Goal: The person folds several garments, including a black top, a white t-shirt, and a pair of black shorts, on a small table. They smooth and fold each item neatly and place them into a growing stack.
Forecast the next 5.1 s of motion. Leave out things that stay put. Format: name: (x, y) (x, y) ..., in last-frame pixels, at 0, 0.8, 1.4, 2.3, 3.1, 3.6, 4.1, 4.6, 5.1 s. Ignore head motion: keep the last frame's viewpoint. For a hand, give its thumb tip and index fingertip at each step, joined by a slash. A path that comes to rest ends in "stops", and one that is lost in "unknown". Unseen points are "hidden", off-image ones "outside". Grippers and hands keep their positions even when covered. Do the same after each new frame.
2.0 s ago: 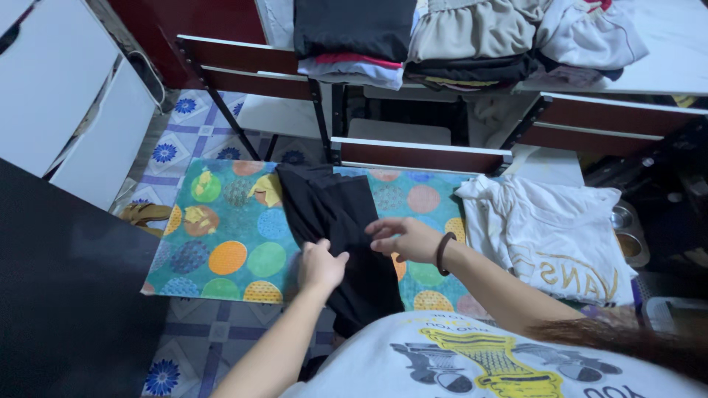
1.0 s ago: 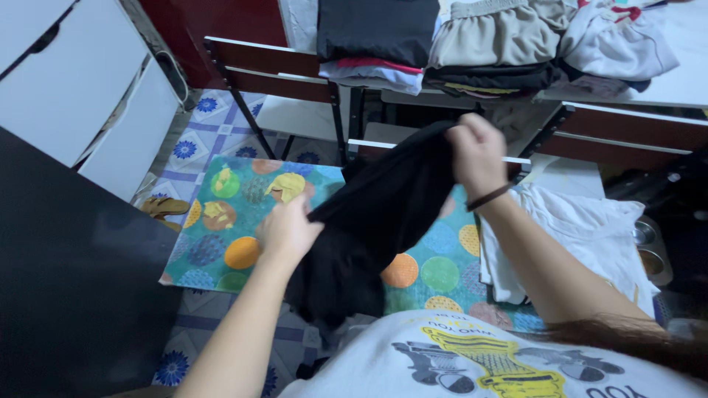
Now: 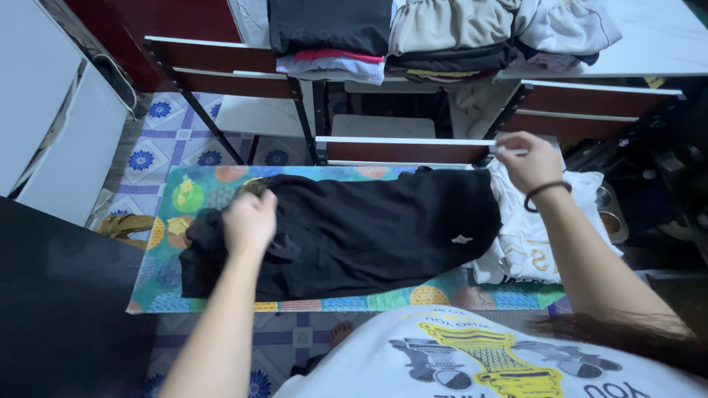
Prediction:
black lace-trimmed top: (348, 235) (331, 227) (323, 289) (385, 247) (415, 252) (408, 250) (372, 234) (366, 220) (362, 245)
left hand: (276, 197)/(266, 216) (262, 217)/(248, 207) (307, 327)/(295, 333) (289, 226)/(276, 232) (278, 281)/(275, 266) (279, 245)/(271, 236) (228, 184)/(211, 177) (205, 177)/(194, 171) (238, 219)/(237, 212)
right hand: (497, 155)/(496, 147) (456, 240)/(457, 224) (416, 288)/(412, 280) (515, 145)/(532, 141) (541, 121)/(547, 114) (546, 133)/(546, 129) (539, 131)/(552, 120) (521, 131)/(532, 116) (503, 201)/(499, 188)

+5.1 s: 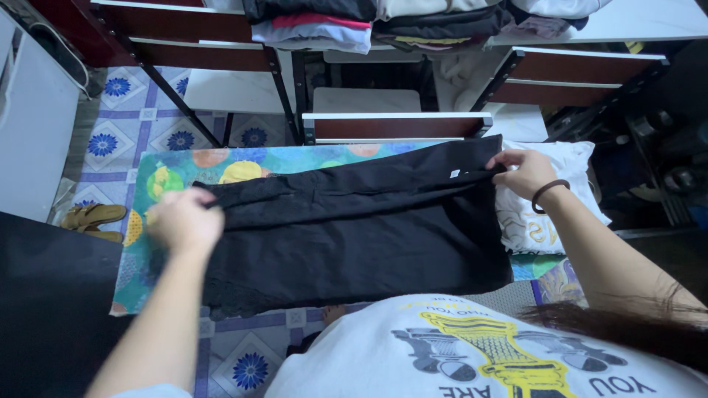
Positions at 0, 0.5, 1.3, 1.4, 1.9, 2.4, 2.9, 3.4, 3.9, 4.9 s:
black lace-trimmed top: (354, 234) (349, 232) (362, 246) (359, 256) (363, 305) (383, 232) (374, 203) (366, 232) (351, 234) (341, 241)
left hand: (218, 214)/(216, 206) (301, 172)/(293, 172) (277, 223)/(266, 220) (280, 247)/(270, 246) (233, 302)/(233, 301) (277, 196)/(266, 183) (270, 118)/(257, 113) (232, 219)/(225, 208) (188, 197)/(178, 193) (175, 223)/(176, 224)
right hand: (496, 181)/(491, 167) (499, 167)/(501, 162) (442, 190)/(441, 184) (433, 209)/(431, 203) (485, 263)/(479, 262) (515, 108)/(520, 113) (482, 88)/(478, 87) (485, 126)/(480, 123) (481, 141)/(482, 135) (478, 186)/(474, 181)

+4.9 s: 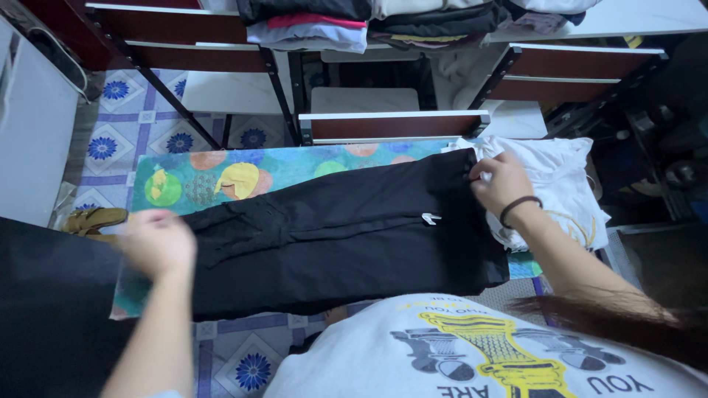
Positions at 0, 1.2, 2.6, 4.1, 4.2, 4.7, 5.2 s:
black lace-trimmed top: (337, 241) (331, 245) (345, 259) (341, 239) (338, 237) (339, 240) (330, 239)
left hand: (173, 225)/(174, 226) (258, 316)/(260, 331) (283, 341)/(285, 323) (264, 237)/(262, 243) (275, 241)/(260, 241) (308, 247)/(296, 233) (310, 242)/(298, 234)
right hand: (474, 184)/(470, 179) (482, 287)/(494, 297) (491, 277)/(484, 287) (512, 221)/(498, 237) (510, 222)/(495, 237) (478, 226)/(477, 210) (457, 205)/(488, 185)

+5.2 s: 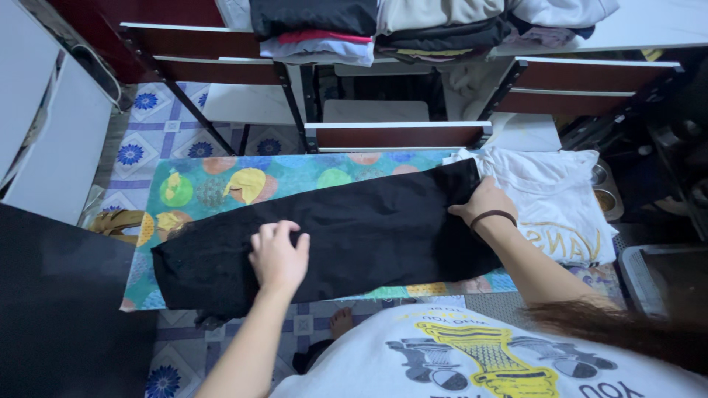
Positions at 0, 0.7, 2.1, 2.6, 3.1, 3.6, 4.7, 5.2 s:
black lace-trimmed top: (326, 238) (293, 247) (395, 253) (360, 256) (366, 206) (417, 219) (529, 200) (546, 198)
left hand: (306, 239)/(295, 231) (319, 202)/(347, 206) (361, 211)/(373, 213) (319, 266)/(299, 253) (361, 217)/(375, 220) (434, 183)/(459, 189) (466, 221)/(445, 202) (349, 316)/(342, 310)
right hand: (452, 209)/(485, 190) (364, 196)/(374, 188) (412, 205)/(418, 194) (397, 245)/(420, 224) (389, 233)/(374, 202) (502, 209)/(499, 191) (579, 209)/(605, 181) (458, 261)/(448, 230)

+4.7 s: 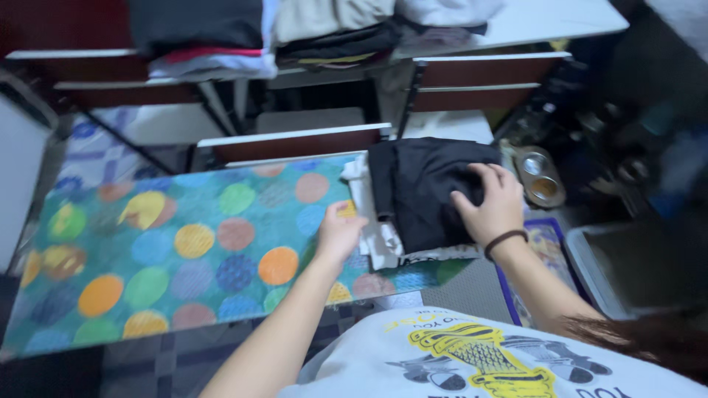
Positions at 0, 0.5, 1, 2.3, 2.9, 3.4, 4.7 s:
black lace-trimmed top: (437, 193) (453, 193) stops
left hand: (364, 222)/(346, 205) (257, 331)/(253, 325) (274, 363)/(265, 363) (257, 360)/(246, 367) (283, 301)/(279, 307) (197, 292)/(203, 296) (104, 106)/(151, 106)
right hand: (455, 198)/(473, 169) (342, 263)/(328, 233) (357, 286)/(333, 259) (379, 284)/(367, 272) (389, 268)/(374, 262) (400, 282)/(390, 279) (258, 172)/(263, 157)

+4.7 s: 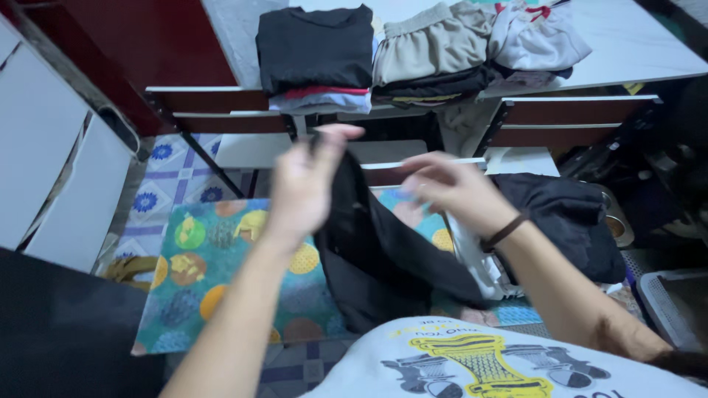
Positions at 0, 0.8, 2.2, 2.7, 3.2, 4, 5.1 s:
small black garment: (376, 254) (422, 177) (404, 234) (407, 282) (387, 272) (385, 282) (370, 315)
left hand: (336, 136)/(355, 137) (331, 202)/(334, 202) (310, 226)/(320, 205) (368, 217)/(372, 207) (346, 261)/(335, 229) (351, 338)/(342, 309) (277, 332)/(280, 314)
right hand: (409, 194)/(406, 182) (518, 97)/(493, 101) (459, 204)/(451, 181) (398, 259)/(388, 234) (431, 264)/(407, 238) (442, 287)/(412, 254) (436, 241)/(428, 240)

